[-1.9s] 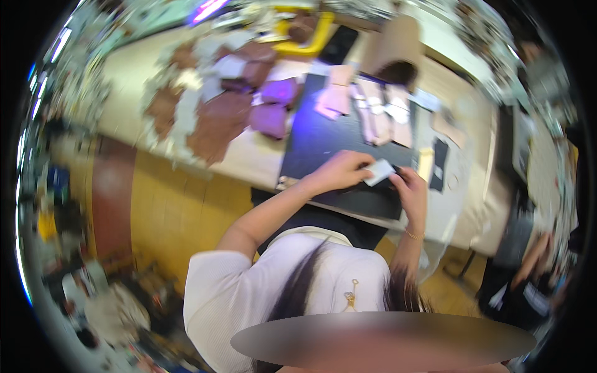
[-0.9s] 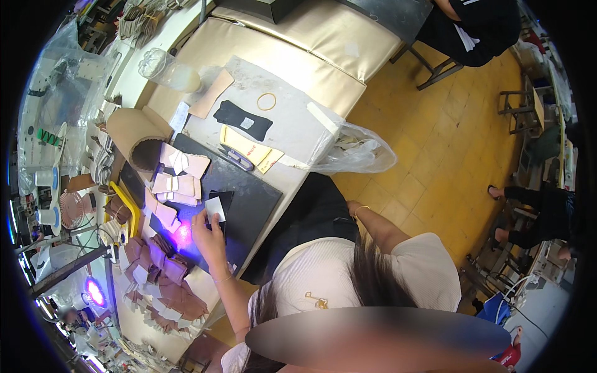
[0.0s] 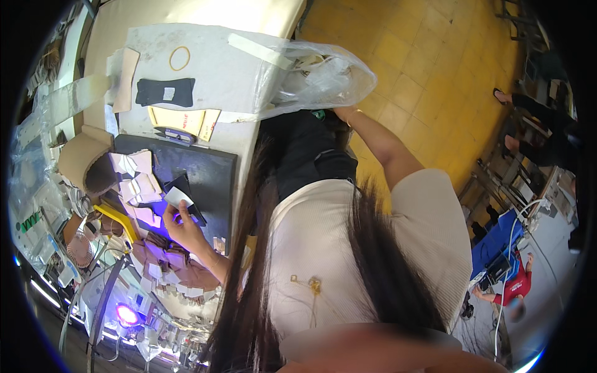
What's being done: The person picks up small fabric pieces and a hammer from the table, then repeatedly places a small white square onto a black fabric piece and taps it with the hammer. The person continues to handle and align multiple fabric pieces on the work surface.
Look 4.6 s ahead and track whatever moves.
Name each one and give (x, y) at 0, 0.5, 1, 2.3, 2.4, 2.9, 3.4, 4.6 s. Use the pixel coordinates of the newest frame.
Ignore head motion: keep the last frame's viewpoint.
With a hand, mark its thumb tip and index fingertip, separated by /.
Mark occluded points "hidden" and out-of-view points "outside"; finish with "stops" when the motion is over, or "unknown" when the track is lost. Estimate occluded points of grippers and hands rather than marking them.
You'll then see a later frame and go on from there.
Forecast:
wooden-handled hammer: hidden hidden hidden outside (289, 6) (266, 41) (227, 167) (230, 186)
white paper square: (178, 199) (177, 199) (162, 197) (178, 126) (202, 79) stops
black fabric piece with white sticker: (192, 207) (188, 210) (175, 219) (152, 111) (150, 96) (153, 80) (211, 213) (209, 215)
plain black fabric piece: (183, 186) (191, 181) (179, 174) hidden hidden hidden (184, 196) (184, 196)
left hand: (181, 201)/(174, 201) (185, 200)/(181, 198) (173, 193)/(171, 188) (181, 125)/(176, 110) (186, 97)/(170, 85) (159, 83)/(148, 80) (214, 213)/(205, 207) (228, 215)/(212, 215)
right hand: (330, 99)/(328, 92) (343, 125)/(342, 121) (350, 118)/(352, 119) (294, 13)/outside (273, 23)/outside (255, 56)/(242, 33) (241, 168)/(216, 162) (250, 178)/(216, 188)

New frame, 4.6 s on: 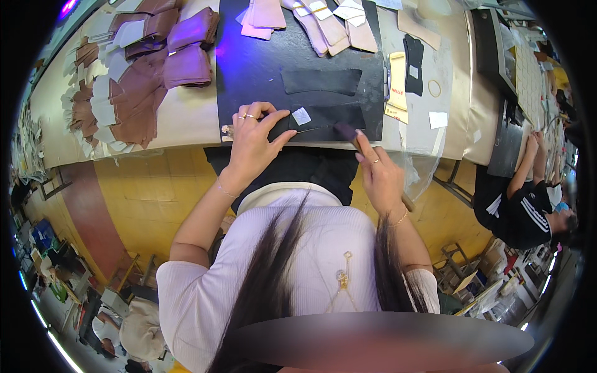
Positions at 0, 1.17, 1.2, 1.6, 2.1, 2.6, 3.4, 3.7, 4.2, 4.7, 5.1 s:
wooden-handled hammer: (355, 141) (314, 152) (312, 151) (312, 123) (319, 115) (341, 120) (369, 122) (373, 125) (369, 133) (366, 129) (367, 127)
left hand: (292, 134)/(286, 113) outside outside outside outside (248, 295)/(238, 291) (307, 126)/(303, 105) (308, 124)/(305, 105) (302, 125)/(300, 105) (300, 125)/(299, 105) (298, 121)/(295, 104)
right hand: (364, 157)/(362, 131) (323, 155)/(308, 134) (322, 155)/(307, 134) (326, 135)/(308, 109) (333, 130)/(316, 103) (348, 137)/(339, 107) (375, 135)/(374, 107) (379, 140)/(379, 112) (375, 151)/(373, 124) (372, 143)/(371, 115) (367, 141)/(368, 115)

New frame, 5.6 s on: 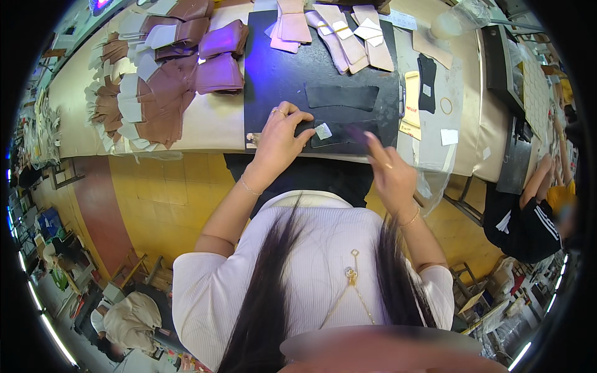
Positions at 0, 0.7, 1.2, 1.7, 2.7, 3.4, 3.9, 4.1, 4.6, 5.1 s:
wooden-handled hammer: (365, 141) (345, 147) (361, 151) (379, 147) (390, 160) (329, 113) (352, 114) (367, 113) (329, 111) (351, 112)
black fabric piece with white sticker: (343, 134) (348, 133) (345, 135) (347, 135) (350, 135) (288, 68) stops
left hand: (312, 132)/(308, 118) (296, 121)/(295, 112) (308, 127)/(310, 116) (323, 141)/(320, 117) (326, 134)/(321, 120) (286, 109)/(284, 97) (303, 106)/(304, 92) (306, 104)/(308, 92) (286, 100)/(291, 85) (304, 105)/(305, 93)
right hand: (372, 157)/(367, 132) (349, 156)/(337, 133) (366, 162)/(358, 138) (378, 160)/(377, 135) (394, 173)/(399, 151) (341, 132)/(332, 102) (359, 130)/(355, 101) (364, 130)/(363, 102) (342, 128)/(331, 99) (356, 129)/(350, 100)

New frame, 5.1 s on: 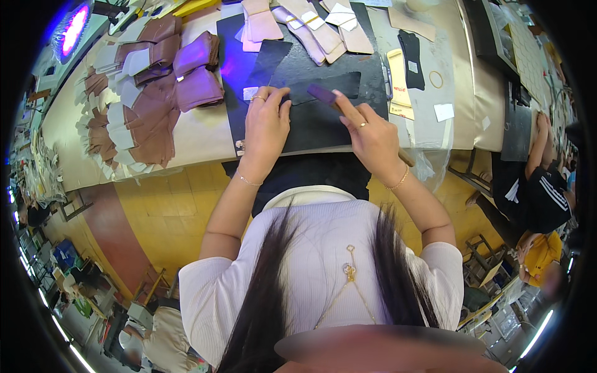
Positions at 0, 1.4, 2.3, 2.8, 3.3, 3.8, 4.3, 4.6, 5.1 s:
wooden-handled hammer: (335, 104) (388, 82) (349, 84) (324, 81) (293, 82) (296, 97) (338, 106) (379, 111) (368, 89)
left hand: (287, 104)/(286, 91) (344, 127)/(339, 94) (350, 138)/(337, 100) (328, 137)/(320, 106) (316, 144)/(311, 126) (256, 111)/(254, 109) (282, 83)/(281, 76) (318, 94)/(315, 78) (321, 95)/(317, 75)
right hand: (343, 120)/(331, 91) (382, 101)/(383, 74) (360, 98)/(350, 70) (341, 95)/(328, 67) (320, 94)/(301, 67) (325, 112)/(300, 89) (349, 120)/(338, 94) (375, 125)/(377, 99) (369, 102)/(363, 75)

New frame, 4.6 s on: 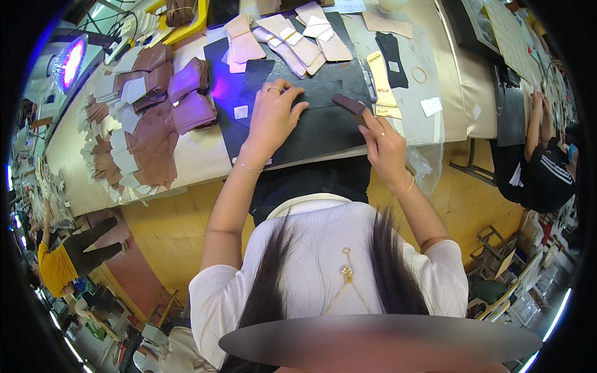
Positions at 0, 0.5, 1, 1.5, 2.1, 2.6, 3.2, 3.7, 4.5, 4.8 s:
wooden-handled hammer: (360, 114) (345, 94) (411, 79) (445, 90) (451, 104) stops
white paper square: (431, 106) (431, 106) (431, 106) (431, 106) (431, 106) (431, 106) (431, 106) (428, 107) (422, 112) (413, 129)
black fabric piece with white sticker: (251, 87) (251, 87) (251, 87) (257, 95) (283, 106) (316, 104) (310, 102) (411, 113) (407, 103) (394, 104)
plain black fabric piece: (312, 97) (315, 96) (295, 93) (260, 90) (282, 102) (315, 103) (306, 100) (409, 110) (404, 101) (393, 100)
yellow rubber band: (419, 76) (419, 76) (419, 76) (419, 76) (419, 74) (340, 103) (327, 105) (409, 120) (411, 107) (394, 99)
left hand: (305, 106)/(300, 91) (308, 106)/(302, 87) (288, 104)/(278, 97) (253, 99)/(240, 90) (271, 108)/(273, 98) (307, 105)/(316, 97) (293, 104)/(304, 96) (398, 110)/(400, 109) (391, 100)/(395, 97) (382, 98)/(383, 95)
right hand: (361, 128)/(358, 103) (354, 107)/(345, 82) (409, 89)/(415, 67) (443, 99)/(449, 84) (425, 67)/(424, 66) (333, 110)/(321, 82) (354, 127)/(340, 129) (429, 108)/(435, 107) (434, 108)/(430, 116) (423, 116)/(423, 122)

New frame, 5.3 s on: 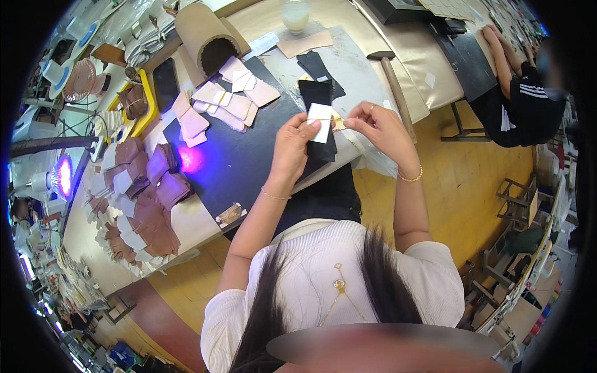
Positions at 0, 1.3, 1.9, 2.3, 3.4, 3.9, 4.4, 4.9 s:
white paper square: (319, 123) (351, 54) (344, 59) stops
black fabric piece with white sticker: (319, 121) (345, 57) (343, 64) stops
plain black fabric piece: (319, 119) (345, 57) (343, 64) stops
yellow rubber band: (326, 119) (354, 59) (352, 60) stops
stack of beige fabric pieces: (250, 82) (250, 82) (250, 82) (249, 82) (260, 166) (276, 183) (247, 164) (247, 157)
white paper label with writing: (243, 81) (243, 81) (243, 81) (246, 83) (245, 151) (278, 179) (249, 150) (277, 78)
yellow rubber band: (244, 80) (244, 80) (244, 80) (243, 78) (247, 146) (300, 118) (291, 54) hidden
left hand: (319, 121)/(321, 114) (312, 153)/(305, 132) (258, 134)/(243, 118) (262, 128)/(245, 112) (267, 149)/(270, 138) (279, 190)/(287, 174) (258, 154)/(260, 150) (243, 147)/(258, 141)
right hand: (349, 123)/(356, 122) (349, 70)/(358, 58) (320, 66)/(332, 53) (262, 89)/(266, 74) (253, 144)/(254, 136) (312, 71)/(316, 77) (289, 53)/(296, 48) (284, 78)/(287, 68)

